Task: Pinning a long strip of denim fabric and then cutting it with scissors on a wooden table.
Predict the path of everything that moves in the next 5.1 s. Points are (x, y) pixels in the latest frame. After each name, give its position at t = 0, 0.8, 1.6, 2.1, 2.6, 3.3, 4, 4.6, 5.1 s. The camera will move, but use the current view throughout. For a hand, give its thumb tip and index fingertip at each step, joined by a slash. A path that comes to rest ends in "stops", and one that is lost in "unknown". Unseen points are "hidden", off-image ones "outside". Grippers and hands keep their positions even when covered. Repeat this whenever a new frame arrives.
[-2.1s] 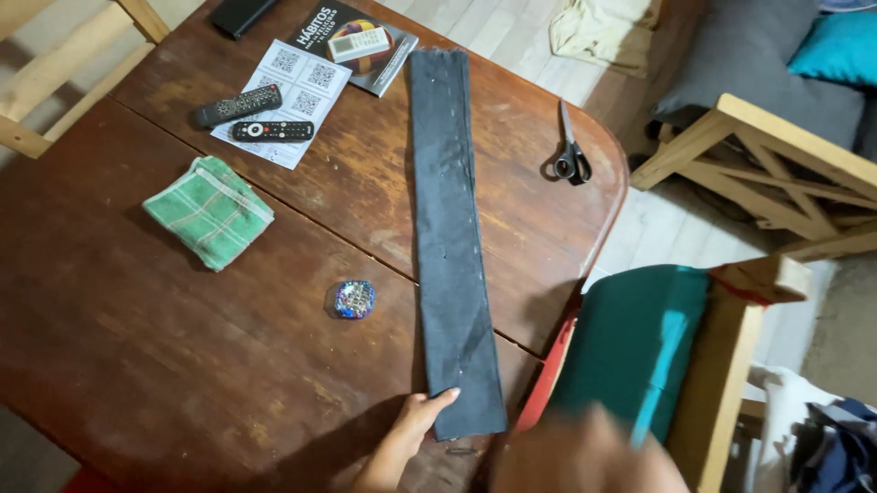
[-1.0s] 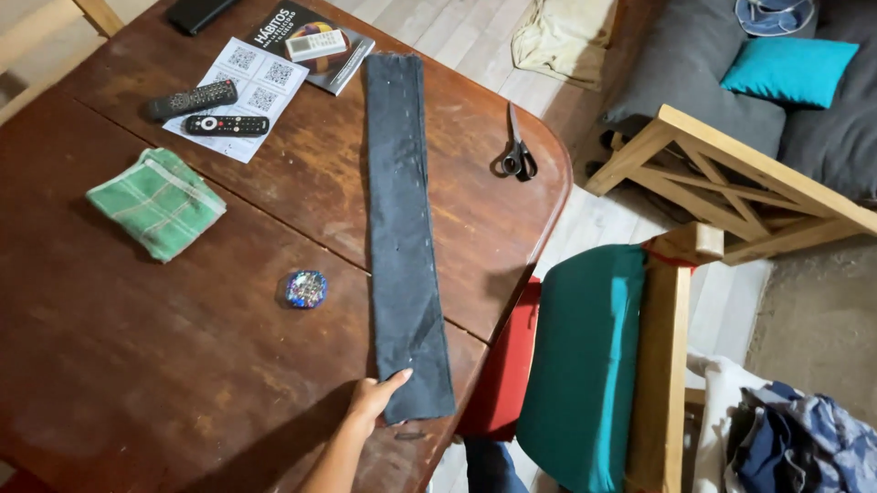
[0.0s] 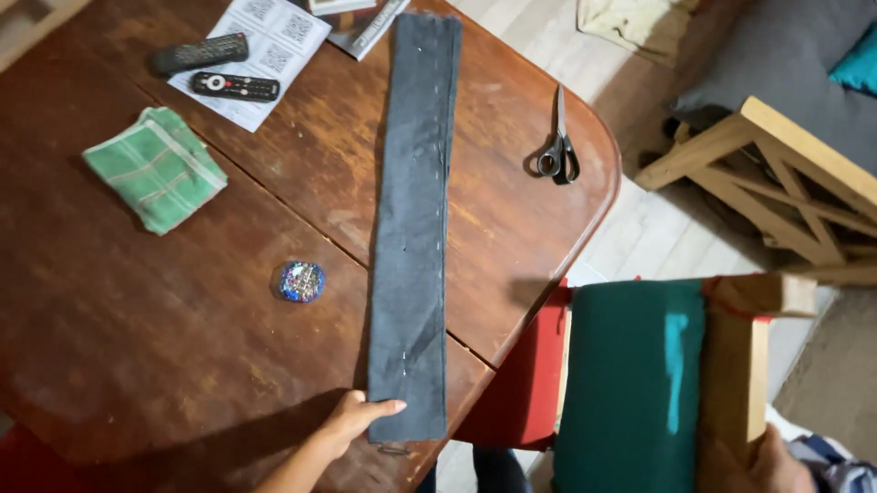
long gray-blue denim strip: (411, 230) (412, 239) (424, 232) (431, 227) (430, 231) stops
black-handled scissors: (559, 141) (559, 141) (559, 150) (530, 382) (497, 413) (494, 409) (484, 388) (479, 377) (479, 378)
right hand: (710, 423)/(731, 455) (709, 343)/(746, 320) (546, 176)/(569, 190) (515, 418)/(524, 424) (482, 453)/(508, 455) (476, 447)/(504, 454) (468, 420)/(494, 433) (465, 408)/(483, 424) (468, 409)/(480, 426)

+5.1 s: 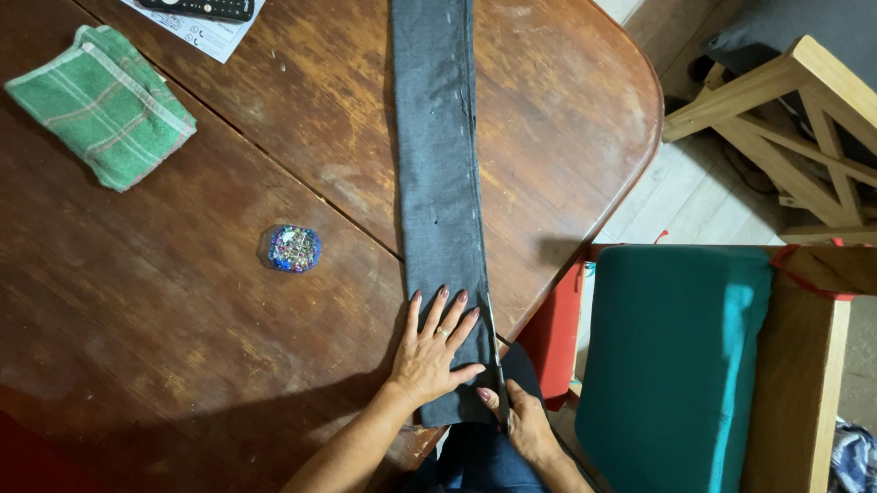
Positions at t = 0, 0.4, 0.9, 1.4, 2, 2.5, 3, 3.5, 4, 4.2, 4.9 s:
long gray-blue denim strip: (438, 200) (438, 200) (439, 199) (438, 202) (449, 242) (450, 239) (449, 238) (449, 241) (448, 240) (448, 241) (459, 265)
black-handled scissors: (499, 366) (495, 355) (498, 356) (497, 349) (507, 407) (502, 388) (503, 393) (500, 377) (500, 366) (500, 367) (506, 409)
left hand: (483, 367)/(479, 308) (481, 368)/(477, 309) (481, 368)/(478, 308) (484, 369)/(477, 308) (491, 430)/(485, 370) (483, 329)/(479, 277) (484, 328)/(478, 275) (484, 328)/(477, 274) (484, 330)/(477, 274) (485, 330)/(477, 273) (488, 335)/(483, 290)
right hand: (480, 390)/(493, 406) (476, 374)/(495, 392) (480, 378)/(498, 399) (478, 367)/(490, 385) (488, 423)/(498, 441) (481, 411)/(492, 418) (484, 417)/(510, 432) (481, 402)/(498, 419) (481, 389)/(498, 405) (484, 391)/(497, 410) (491, 431)/(497, 442)

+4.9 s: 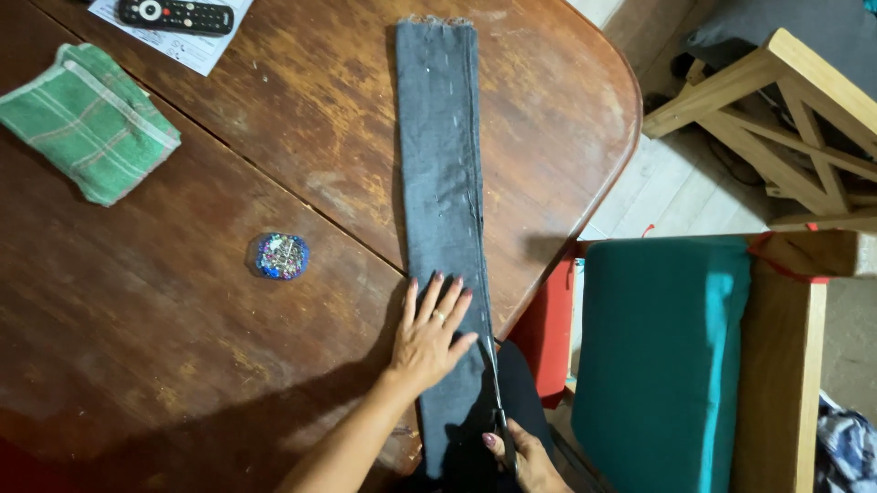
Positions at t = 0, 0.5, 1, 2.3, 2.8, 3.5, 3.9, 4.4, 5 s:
black-handled scissors: (499, 409) (501, 406) (499, 394) (496, 385) (496, 374) (502, 416) (499, 404) stops
right hand: (485, 431)/(491, 442) (484, 426)/(485, 436) (481, 416)/(499, 430) (481, 411)/(493, 426) (478, 397)/(490, 413) (486, 438)/(495, 452) (481, 430)/(496, 439) stops

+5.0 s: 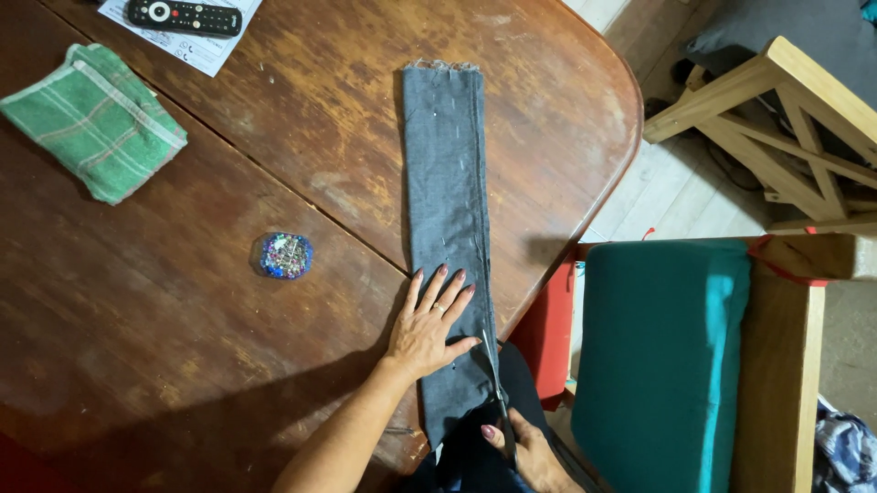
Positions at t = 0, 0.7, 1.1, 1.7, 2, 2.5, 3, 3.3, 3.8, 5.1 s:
black-handled scissors: (499, 397) (499, 394) (497, 385) (495, 376) (495, 376) (494, 373) (505, 404) (501, 395) (500, 389) (497, 371)
right hand: (483, 423)/(500, 434) (482, 419)/(509, 438) (480, 411)/(490, 423) (479, 402)/(490, 416) (477, 404)/(493, 416) (481, 400)/(487, 413) (491, 432)/(501, 444) (485, 420)/(507, 434) (483, 415)/(503, 427) (482, 401)/(495, 418)

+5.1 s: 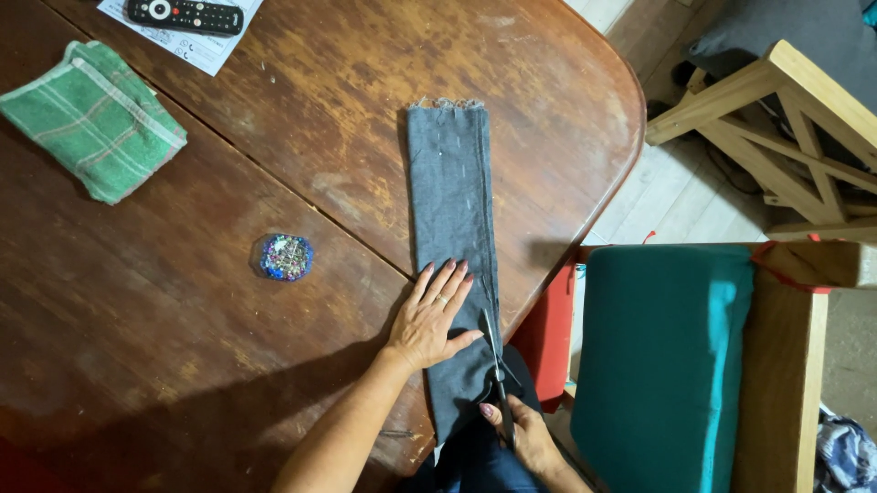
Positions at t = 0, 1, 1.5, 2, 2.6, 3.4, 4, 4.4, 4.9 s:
long gray-blue denim strip: (459, 290) (464, 309) (464, 310) (463, 310) (465, 314) (466, 326) stops
black-handled scissors: (499, 375) (505, 396) (503, 390) (501, 379) (497, 371) (502, 393) (500, 379) (499, 372) (496, 362)
left hand: (482, 334)/(472, 275) (474, 347)/(471, 292) (474, 347)/(469, 291) (473, 348)/(469, 291) (474, 354)/(469, 294) (478, 384)/(475, 321) stops
right hand: (483, 405)/(496, 422) (488, 427)/(506, 441) (486, 418)/(514, 436) (486, 406)/(506, 428) (483, 399)/(496, 419) (486, 419)/(503, 438) (484, 405)/(491, 415) (483, 398)/(501, 419) (481, 387)/(496, 409)

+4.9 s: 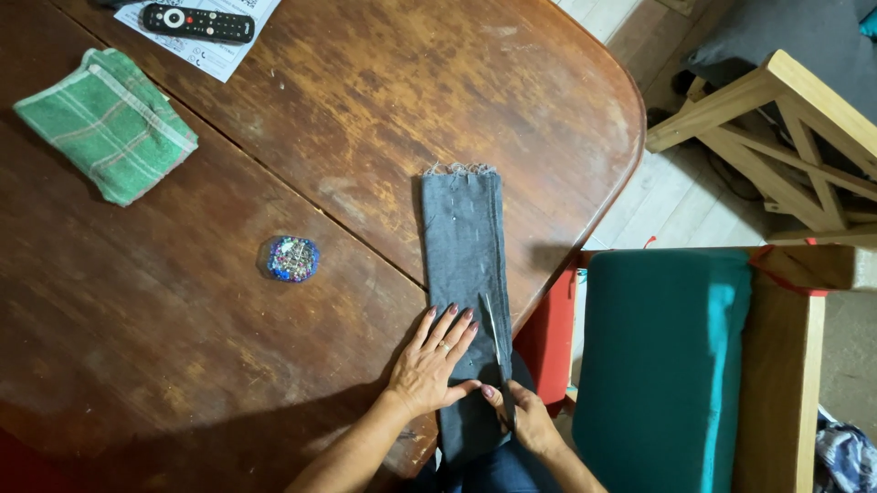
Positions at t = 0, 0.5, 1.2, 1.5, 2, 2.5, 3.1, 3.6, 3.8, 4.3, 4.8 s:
long gray-blue denim strip: (469, 326) (473, 341) (472, 338) (470, 337) (471, 337) (473, 355) stops
black-handled scissors: (499, 363) (503, 396) (500, 387) (499, 376) (498, 364) (503, 404) (500, 395) (498, 392) (497, 379) (495, 369) (493, 355)
left hand: (482, 386)/(477, 322) (480, 375)/(474, 325) (472, 349)/(468, 285) (471, 349)/(469, 285) (471, 349)/(469, 285) (478, 388)/(470, 323) (476, 355)/(480, 282) stops
right hand: (484, 387)/(499, 409) (488, 423)/(500, 437) (487, 411)/(494, 427) (483, 401)/(493, 417) (485, 390)/(497, 409) (489, 430)/(492, 442) (484, 421)/(485, 426) (485, 418)/(496, 434) (480, 404)/(493, 421) (480, 394)/(487, 409) (477, 381)/(486, 399)

